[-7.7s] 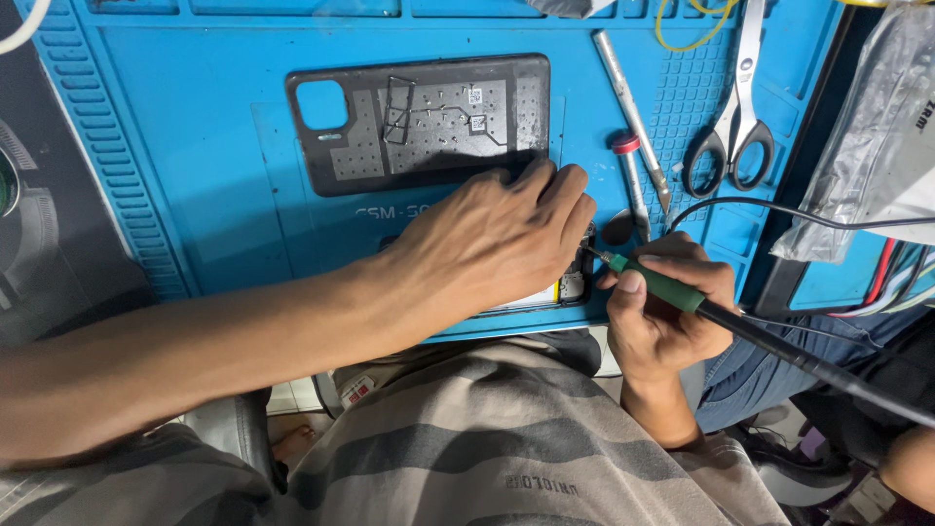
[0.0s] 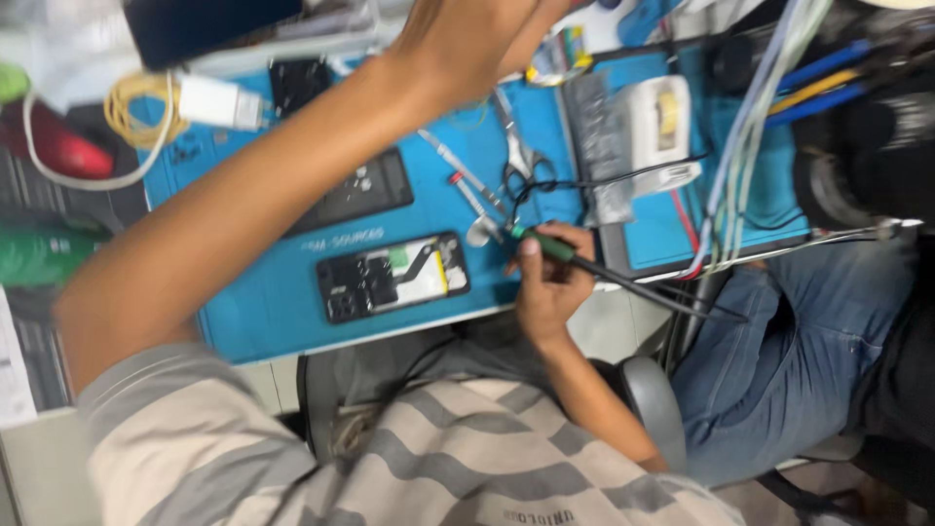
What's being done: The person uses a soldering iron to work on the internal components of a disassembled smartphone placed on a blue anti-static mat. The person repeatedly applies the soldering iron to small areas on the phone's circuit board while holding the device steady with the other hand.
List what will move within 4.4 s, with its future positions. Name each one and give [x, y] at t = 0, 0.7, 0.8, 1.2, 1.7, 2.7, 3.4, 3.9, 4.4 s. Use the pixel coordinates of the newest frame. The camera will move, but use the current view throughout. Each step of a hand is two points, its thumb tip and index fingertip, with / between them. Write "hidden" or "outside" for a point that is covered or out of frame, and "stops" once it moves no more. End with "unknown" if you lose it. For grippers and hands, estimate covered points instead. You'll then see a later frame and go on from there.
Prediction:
green and black soldering iron: [571, 257] [506, 313] [504, 315] [504, 321] [502, 312] [498, 287] stops
left hand: [553, 13]/outside [424, 340]/[412, 250] [425, 341]/[414, 249] [412, 316]/[411, 253] [410, 307]/[410, 259] [391, 331]/[406, 289] [401, 321]/[405, 295] stops
right hand: [528, 242]/[546, 231] [466, 298]/[482, 287] [464, 300]/[481, 291] [466, 306]/[485, 298] [464, 301]/[484, 295] [457, 304]/[474, 291] [454, 306]/[464, 284] stops

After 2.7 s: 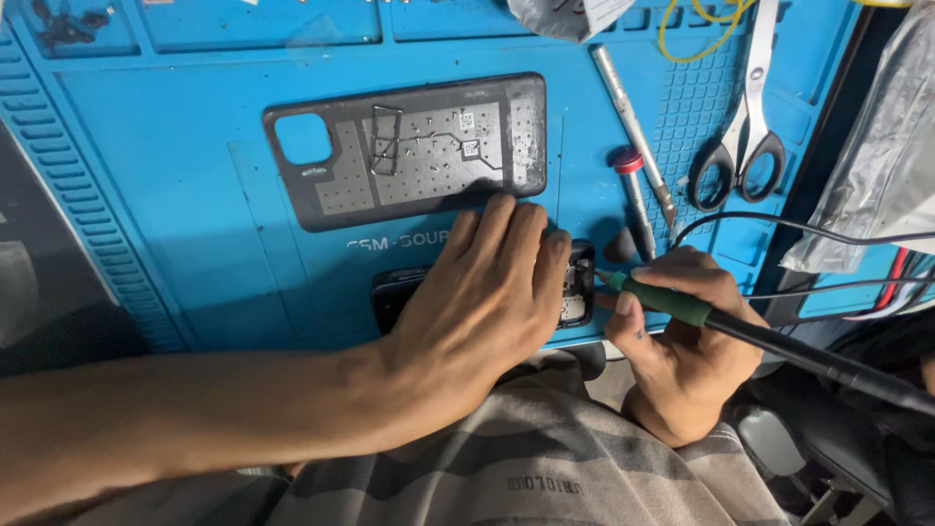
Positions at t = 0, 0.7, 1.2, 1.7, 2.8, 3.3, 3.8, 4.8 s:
green and black soldering iron: [706, 314] [702, 308] [700, 303] stops
left hand: [493, 292]/[536, 232] [512, 280]/[529, 238] [510, 283]/[527, 238] [517, 281]/[534, 228] [510, 279]/[516, 259] [513, 282]/[520, 254] [513, 275]/[520, 254] [521, 273]/[523, 252]
right hand: [613, 293]/[649, 284] [607, 293]/[640, 268] stops

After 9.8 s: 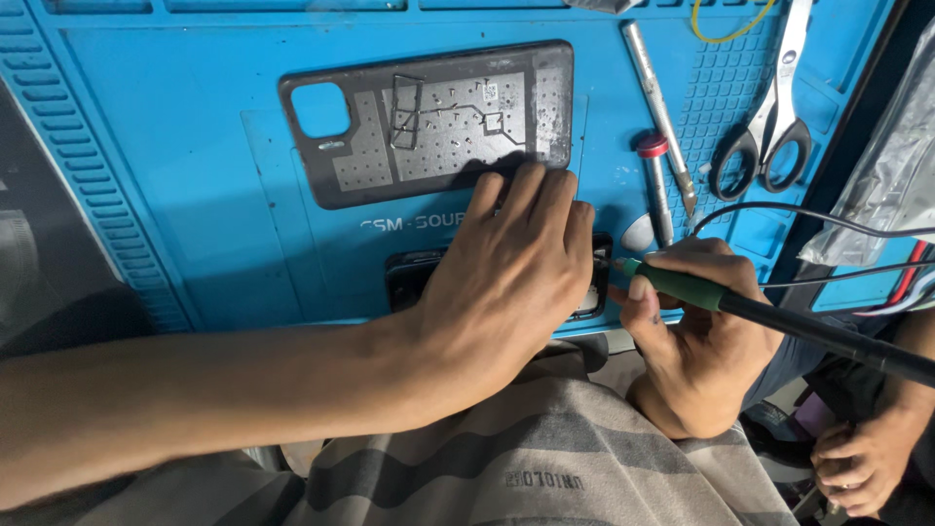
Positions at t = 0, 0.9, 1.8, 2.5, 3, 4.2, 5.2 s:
green and black soldering iron: [720, 298] [714, 294] [717, 294] [709, 295] [708, 289] [724, 278] [727, 291]
left hand: [541, 255]/[541, 238] [540, 252]/[548, 242] [539, 252]/[552, 230] [584, 295]/[567, 246] [581, 290]/[564, 238] [574, 288]/[561, 236] [537, 263]/[557, 234]

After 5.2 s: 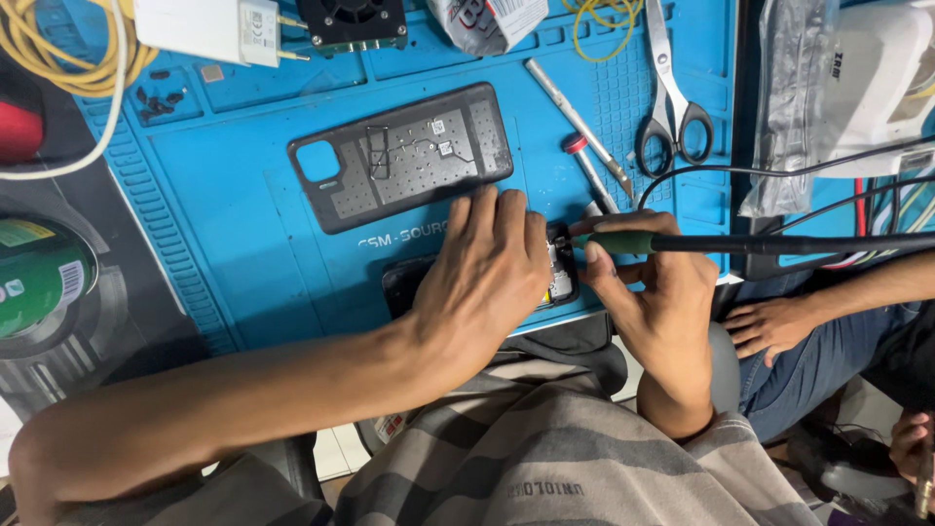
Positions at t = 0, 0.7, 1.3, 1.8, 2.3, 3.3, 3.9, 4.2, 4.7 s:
left hand: [503, 255]/[512, 227] [504, 248]/[515, 220] [509, 244]/[518, 216] [519, 252]/[520, 218] [529, 262]/[520, 217] [518, 245]/[524, 219] stops

